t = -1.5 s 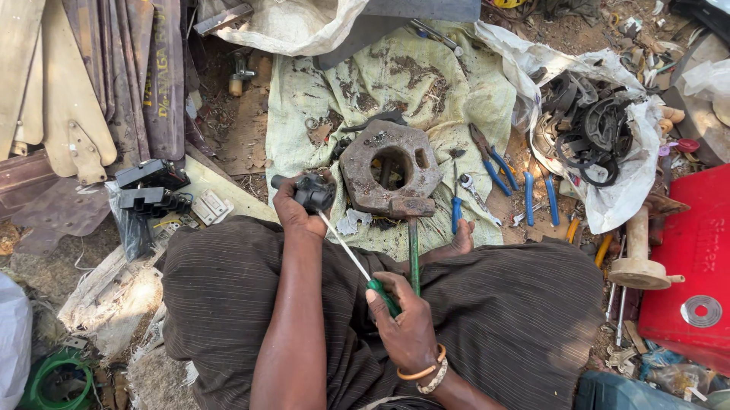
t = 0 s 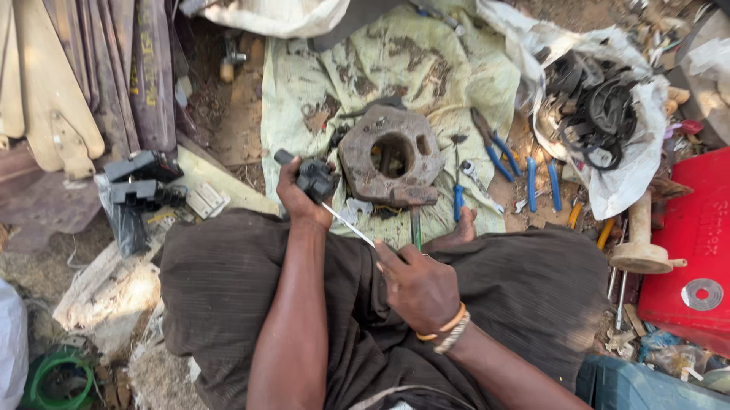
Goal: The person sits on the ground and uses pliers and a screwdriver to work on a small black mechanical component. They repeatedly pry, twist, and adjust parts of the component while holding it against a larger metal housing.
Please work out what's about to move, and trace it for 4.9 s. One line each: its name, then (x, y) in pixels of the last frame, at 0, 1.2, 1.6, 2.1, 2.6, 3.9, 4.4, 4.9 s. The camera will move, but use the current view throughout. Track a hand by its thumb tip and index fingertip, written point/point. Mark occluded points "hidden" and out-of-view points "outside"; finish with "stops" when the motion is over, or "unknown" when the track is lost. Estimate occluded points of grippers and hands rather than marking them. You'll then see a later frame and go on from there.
small black mechanical component: (314, 178) (313, 174) (316, 174) (315, 173) (314, 180) (341, 176) (332, 176) (348, 162)
green-handled screwdriver: (380, 249) (400, 229) (406, 225) (403, 227) (404, 233) (377, 210) (404, 217) (374, 198)
left hand: (295, 161)/(303, 159) (291, 161)/(302, 157) (292, 162)/(302, 159) (291, 163)/(302, 160) (288, 165)/(298, 161) (321, 161)/(330, 160) (310, 161)/(320, 160) (329, 143)/(336, 146)
right hand: (387, 272)/(383, 240) (422, 244)/(432, 230) (423, 237)/(439, 221) (425, 242)/(426, 240) (419, 249)/(430, 229) (350, 204)/(352, 210) (387, 180)/(389, 188) (336, 181)/(344, 173)

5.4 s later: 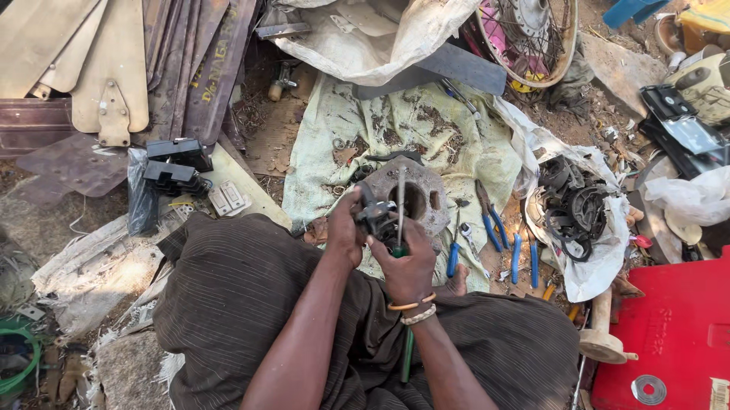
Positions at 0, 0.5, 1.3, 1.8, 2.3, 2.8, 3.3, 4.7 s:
small black mechanical component: (375, 215) (356, 205) (343, 202) (346, 197) (348, 199) (346, 197) (336, 199) (337, 200)
green-handled screwdriver: (399, 245) (411, 278) (394, 304) (391, 297) (401, 290) (404, 287) (419, 262) (423, 263)
left hand: (358, 188)/(373, 193) (348, 184)/(351, 184) (331, 179)/(336, 178) (335, 176)/(341, 173) (337, 179)/(339, 176) (336, 177)/(337, 178) (323, 181)/(326, 181) (318, 183)/(323, 183)
right hand: (367, 240)/(388, 217) (399, 289)/(412, 252) (398, 316)/(400, 298) (396, 307)/(390, 295) (403, 300)/(412, 279) (404, 286)/(398, 286) (437, 276)/(441, 273) (432, 283)/(442, 267)

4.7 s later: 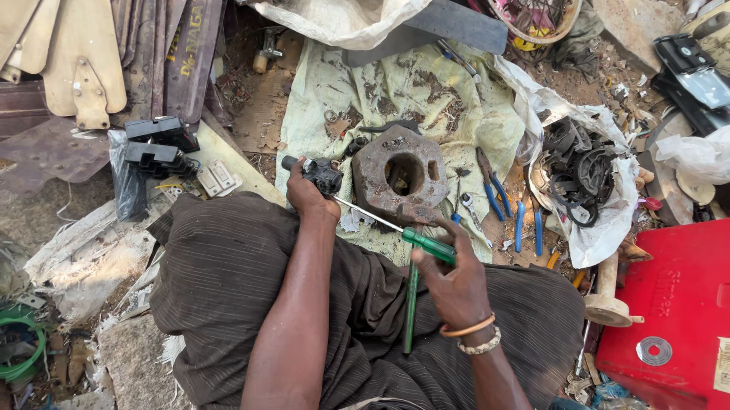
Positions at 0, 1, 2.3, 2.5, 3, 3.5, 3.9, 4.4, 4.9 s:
small black mechanical component: (319, 175) (338, 178) (344, 182) (335, 175) (332, 175) (338, 174) (327, 169) (325, 168) (321, 174)
green-handled screwdriver: (407, 235) (382, 207) (410, 223) (420, 259) (384, 280) (386, 279) (400, 257) (414, 234) (410, 221)
left hand: (297, 159)/(304, 159) (317, 158)/(316, 160) (330, 154)/(337, 159) (320, 151)/(328, 153) (314, 151)/(322, 150) (324, 149)/(330, 146) (313, 149)/(316, 148) (303, 153)/(305, 153) (300, 160)/(305, 162)
right hand: (416, 255)/(427, 238) (352, 212)/(354, 213) (392, 237)/(395, 228) (415, 274)/(422, 250) (382, 292)/(389, 270) (403, 274)/(380, 275) (400, 265)/(402, 249) (430, 243)/(436, 238) (426, 235)/(434, 234)

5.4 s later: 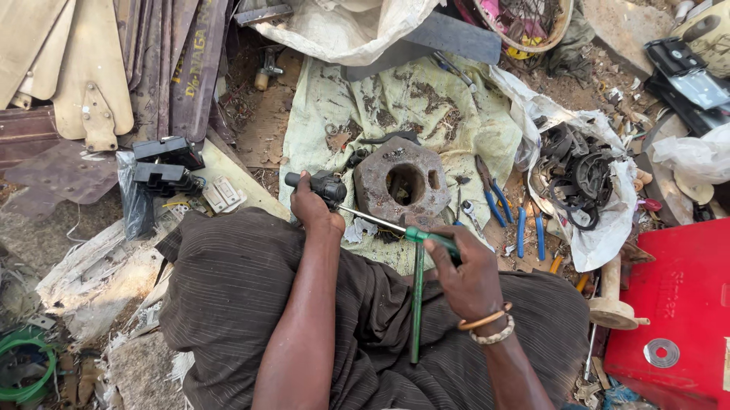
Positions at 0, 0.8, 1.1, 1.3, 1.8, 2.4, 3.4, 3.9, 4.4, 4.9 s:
small black mechanical component: (325, 187) (328, 189) (326, 191) (327, 188) (330, 186) (330, 185) (344, 190) (349, 186) (348, 189) (345, 182)
green-handled screwdriver: (411, 232) (412, 237) (410, 230) (402, 228) (413, 232) (412, 223) (383, 218) (380, 214) (380, 217) (452, 201)
left hand: (302, 174)/(307, 177) (304, 174)/(312, 174) (306, 174)/(314, 174) (306, 174)/(314, 174) (307, 173)/(316, 172) (307, 174)/(317, 171) (323, 174)/(331, 173) (333, 174)/(335, 176) (332, 173)/(332, 176) (327, 170)/(327, 177)
right hand: (427, 249)/(430, 244) (424, 248)/(441, 242) (420, 238)/(438, 228) (420, 238)/(428, 230) (427, 241)/(436, 243) (428, 240)/(441, 238) (367, 214)/(373, 221) (360, 214)/(363, 223) (356, 214)/(362, 213) (435, 185)/(441, 189)

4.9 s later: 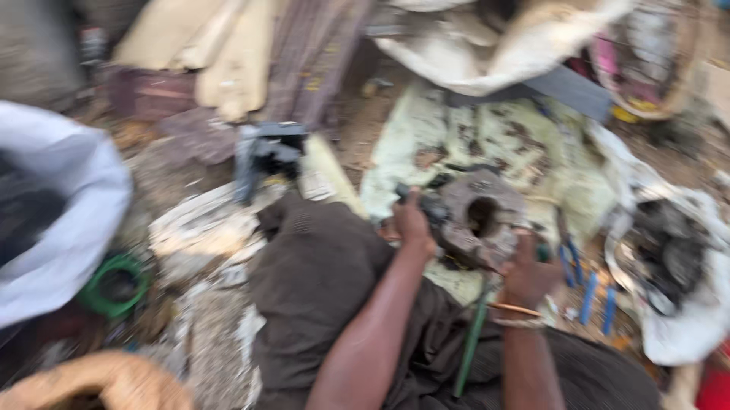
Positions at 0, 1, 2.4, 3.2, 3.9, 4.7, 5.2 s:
small black mechanical component: (427, 205) (410, 194) (432, 209) (433, 221) (437, 205) (445, 213) (446, 217)
green-handled screwdriver: (542, 251) (484, 255) hidden (567, 313) stops
hammer with green handle: (478, 319) (478, 319) (478, 319) outside outside (713, 407) (697, 315)
left hand: (414, 190)/(409, 197) (405, 176)/(400, 177) (435, 202)/(431, 189) (442, 207)/(435, 203) (456, 217)/(433, 189) (454, 231)/(435, 195) (447, 233)/(433, 197)
right hand: (528, 231)/(531, 236) (459, 243)/(475, 229) (536, 286)/(562, 259) (465, 296)/(476, 292) (496, 298)/(496, 299) (497, 295)/(499, 301) (505, 285)/(495, 284)

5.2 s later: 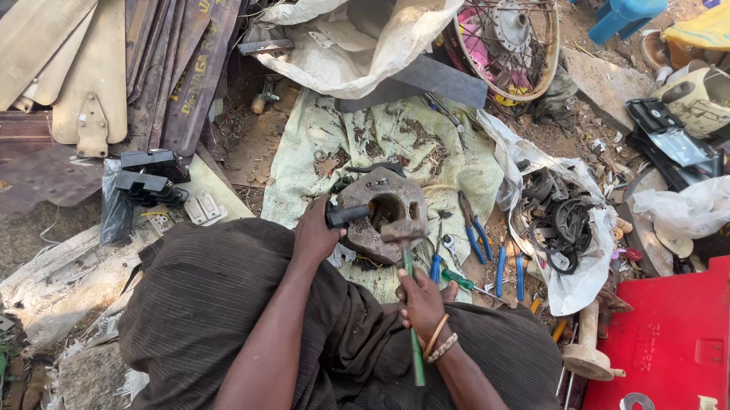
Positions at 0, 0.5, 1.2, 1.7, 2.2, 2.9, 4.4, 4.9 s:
hammer with green handle: (409, 279) (396, 236) (408, 241) (387, 239) (433, 226) (392, 241) (540, 184) (472, 201)
right hand: (402, 271)/(395, 272) (388, 239)/(400, 223) (397, 237)/(397, 235) (391, 242)/(391, 236) (423, 227)/(412, 235) (384, 247)/(392, 251) (507, 215)/(492, 216) (464, 226)/(451, 233)

